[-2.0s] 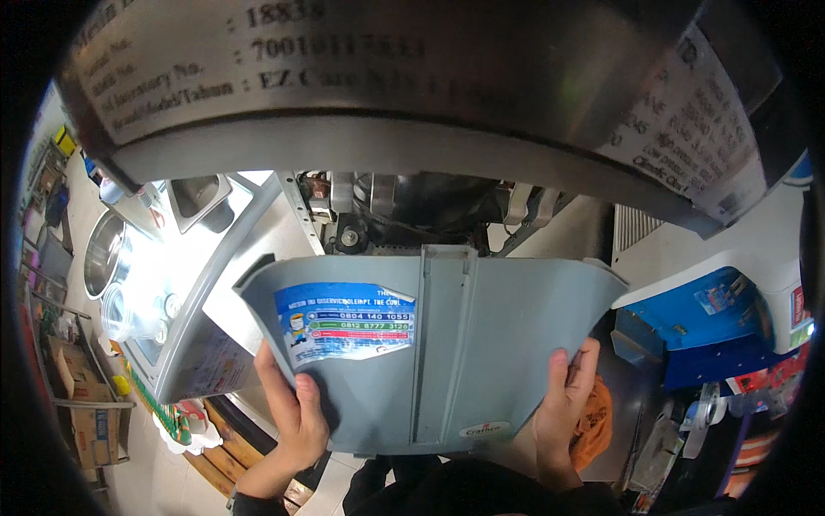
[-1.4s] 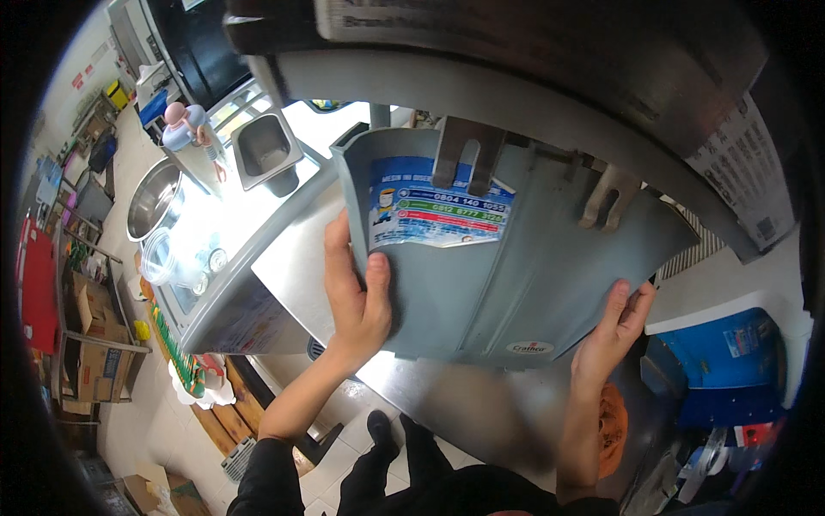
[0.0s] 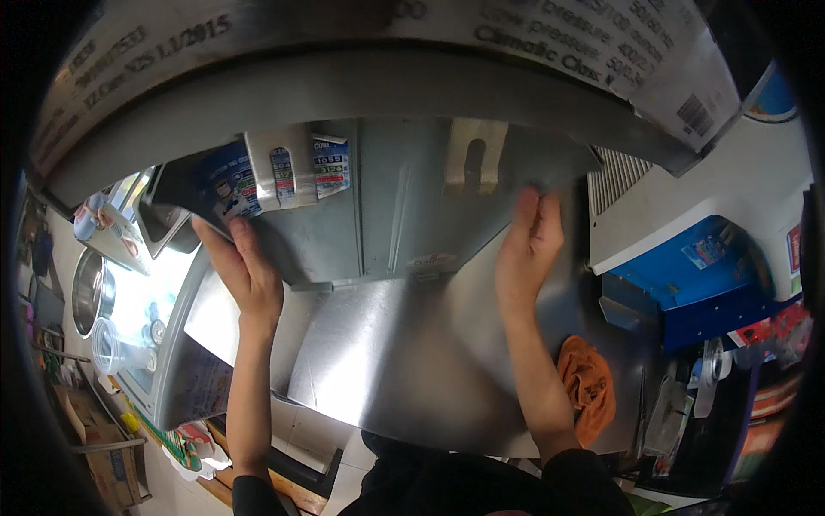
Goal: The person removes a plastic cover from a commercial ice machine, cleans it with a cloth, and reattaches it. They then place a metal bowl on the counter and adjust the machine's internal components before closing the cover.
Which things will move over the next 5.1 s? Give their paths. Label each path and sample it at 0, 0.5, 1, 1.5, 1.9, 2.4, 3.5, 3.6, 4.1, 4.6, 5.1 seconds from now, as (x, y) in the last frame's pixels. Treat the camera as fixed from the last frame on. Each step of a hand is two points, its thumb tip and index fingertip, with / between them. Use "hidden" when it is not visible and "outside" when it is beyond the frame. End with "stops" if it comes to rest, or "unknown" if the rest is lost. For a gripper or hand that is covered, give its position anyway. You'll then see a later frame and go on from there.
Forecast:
grey front panel with blue sticker: (380, 200) (376, 191) (371, 180) (374, 190) (367, 183) (377, 182) (367, 192) (369, 194) (376, 185) (377, 173) (378, 170)
left hand: (234, 222)/(202, 194) (223, 203)/(200, 179) (218, 181)/(200, 159) (229, 167)/(203, 144) (237, 149)/(196, 130) (241, 146)/(206, 126) (221, 167)/(187, 152) (236, 173)/(198, 156) (293, 253)/(266, 233) (281, 240)/(256, 213) (292, 233)/(270, 209)
right hand: (525, 188)/(516, 184) (529, 174)/(518, 175) (536, 159)/(529, 155) (543, 159)/(538, 149) (548, 151)/(546, 132) (541, 152)/(547, 135) (538, 144)/(544, 133) (537, 147)/(542, 133) (479, 211)/(501, 182) (488, 194)/(503, 172) (487, 182)/(512, 161)

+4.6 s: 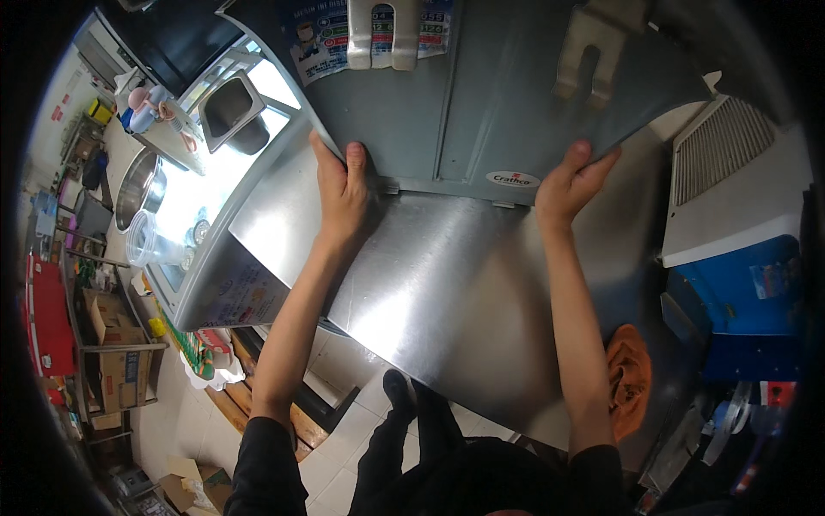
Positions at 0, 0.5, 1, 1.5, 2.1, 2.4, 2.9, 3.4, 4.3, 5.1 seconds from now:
grey front panel with blue sticker: (470, 90) (468, 88) (470, 89) (470, 93) (469, 88) (465, 93) (465, 92) (460, 99) (480, 105) (490, 86)
left hand: (354, 143)/(331, 115) (368, 137)/(348, 112) (369, 137)/(356, 124) (366, 123)/(343, 111) (367, 149)/(336, 125) (374, 157)/(352, 138) (383, 176)/(351, 152) (381, 177)/(355, 161) (383, 179)/(361, 163) (388, 165)/(338, 142)
right hand: (584, 138)/(599, 124) (585, 125)/(609, 115) (581, 127)/(607, 120) (600, 129)/(603, 122) (584, 131)/(605, 119) (577, 132)/(603, 121) (568, 133)/(592, 126) (540, 174)/(576, 143) (525, 198)/(548, 176) (580, 179)/(590, 161)

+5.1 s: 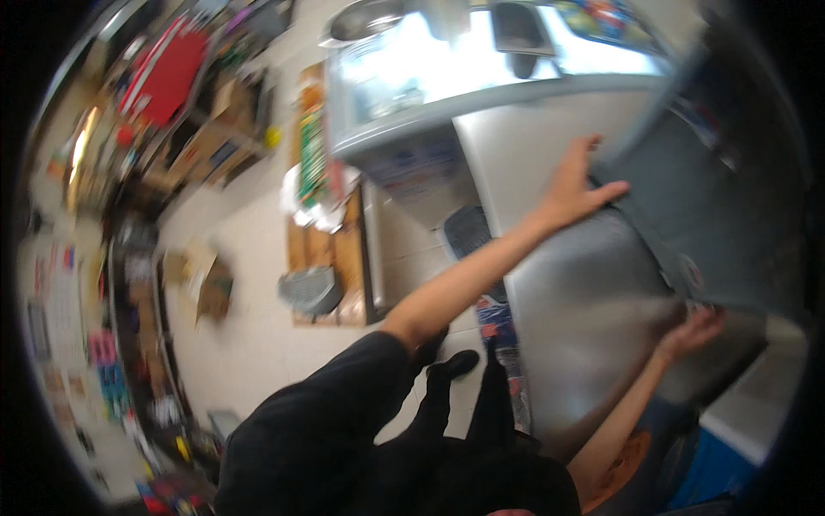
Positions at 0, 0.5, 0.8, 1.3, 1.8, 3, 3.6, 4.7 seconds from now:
large grey side panel with vent: (224, 424) (224, 424) (224, 424) (224, 424) (224, 424) (224, 424) (231, 475) (225, 462)
left hand: (622, 187)/(597, 135) (396, 345)/(382, 330) (366, 391)/(353, 379) (355, 361)/(346, 340) (360, 363)/(358, 360) (266, 471)/(272, 477) (219, 428)/(223, 429) (310, 447)/(323, 431)
right hand: (709, 312)/(721, 305) (707, 336)/(710, 334) (574, 438)/(591, 433) (406, 433)/(432, 437) (396, 407)/(422, 408) (434, 461)/(431, 447) (293, 430)/(292, 424) (212, 402)/(219, 395)

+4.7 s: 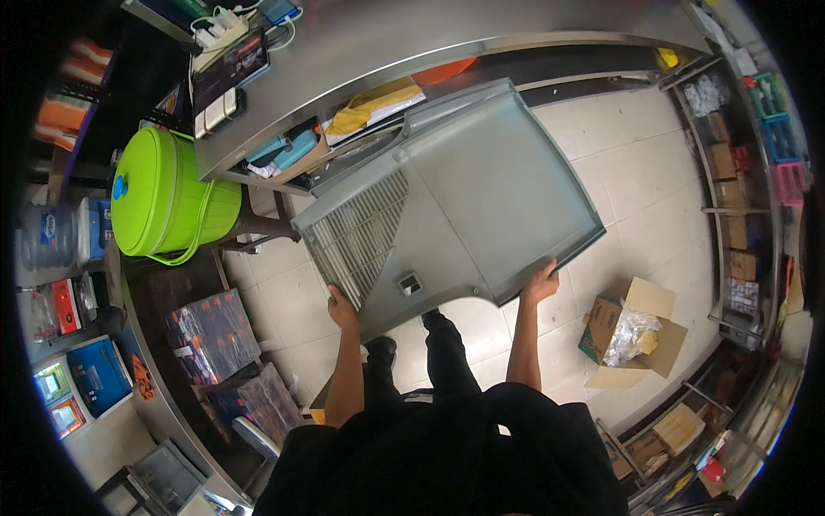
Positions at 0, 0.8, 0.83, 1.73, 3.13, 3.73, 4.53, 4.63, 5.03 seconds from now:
grey front panel with blue sticker: (168, 475) (168, 475) (168, 475) (168, 475) (180, 470) (186, 468) (164, 482) stops
large grey side panel with vent: (451, 213) (97, 451) (98, 458) (86, 442) (95, 467) (102, 477) (113, 478) (110, 477) (104, 480)
left hand: (329, 285)/(337, 293) (241, 393)/(254, 371) (239, 401)/(249, 378) (183, 416)/(185, 410) (198, 493)/(212, 502) (198, 496)/(205, 502) (122, 475)/(122, 492) (111, 466)/(109, 484) (112, 465)/(109, 483)
right hand: (553, 260)/(543, 268) (204, 377)/(236, 224) (130, 369)/(164, 238) unknown

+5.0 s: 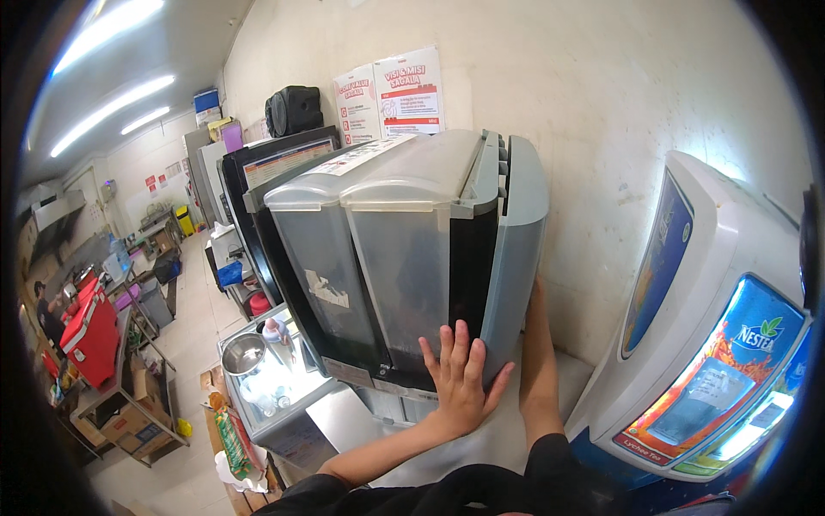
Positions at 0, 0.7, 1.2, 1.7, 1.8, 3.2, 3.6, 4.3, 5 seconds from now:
grey front panel with blue sticker: (397, 408) (397, 408) (397, 408) (397, 408) (397, 408) (397, 408) (405, 400) (407, 396) (407, 393)
large grey side panel with vent: (518, 258) (531, 254) (526, 252) (535, 262) (537, 262) (575, 356) (575, 356) (585, 358) (602, 366)
left hand: (507, 366)/(476, 339) (517, 355)/(480, 322) (509, 352)/(474, 322) (508, 358)/(474, 330) (508, 358)/(474, 330) (362, 402)/(344, 384) (368, 389)/(360, 374) (363, 388)/(364, 383) (361, 386)/(356, 374)

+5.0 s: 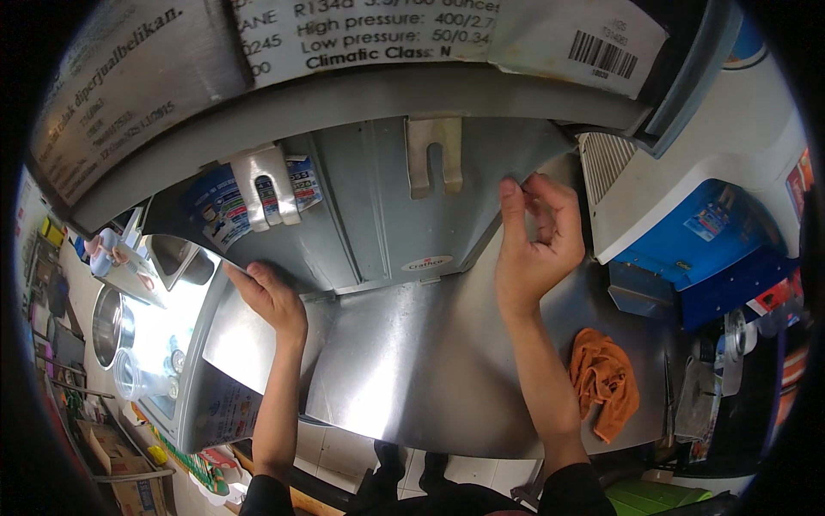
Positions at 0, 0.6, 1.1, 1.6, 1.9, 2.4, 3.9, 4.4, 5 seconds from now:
large grey side panel with vent: (690, 90) (702, 106) (695, 94) (700, 97) (707, 98) (702, 105) (702, 105) (707, 108) (716, 114)
left hand: (252, 262)/(236, 246) (250, 262)/(231, 247) (250, 258)/(241, 244) (247, 254)/(250, 247) (247, 256)/(246, 243) (253, 251)/(248, 237) (254, 269)/(241, 258) (245, 273)/(247, 272) (248, 267)/(241, 264)
right hand: (507, 186)/(526, 183) (510, 184)/(531, 177) (507, 191)/(536, 173) (508, 223)/(521, 187) (498, 233)/(507, 203) (468, 260)/(503, 211) (524, 175)/(568, 140) (509, 201)/(555, 153) (505, 185)/(532, 167)

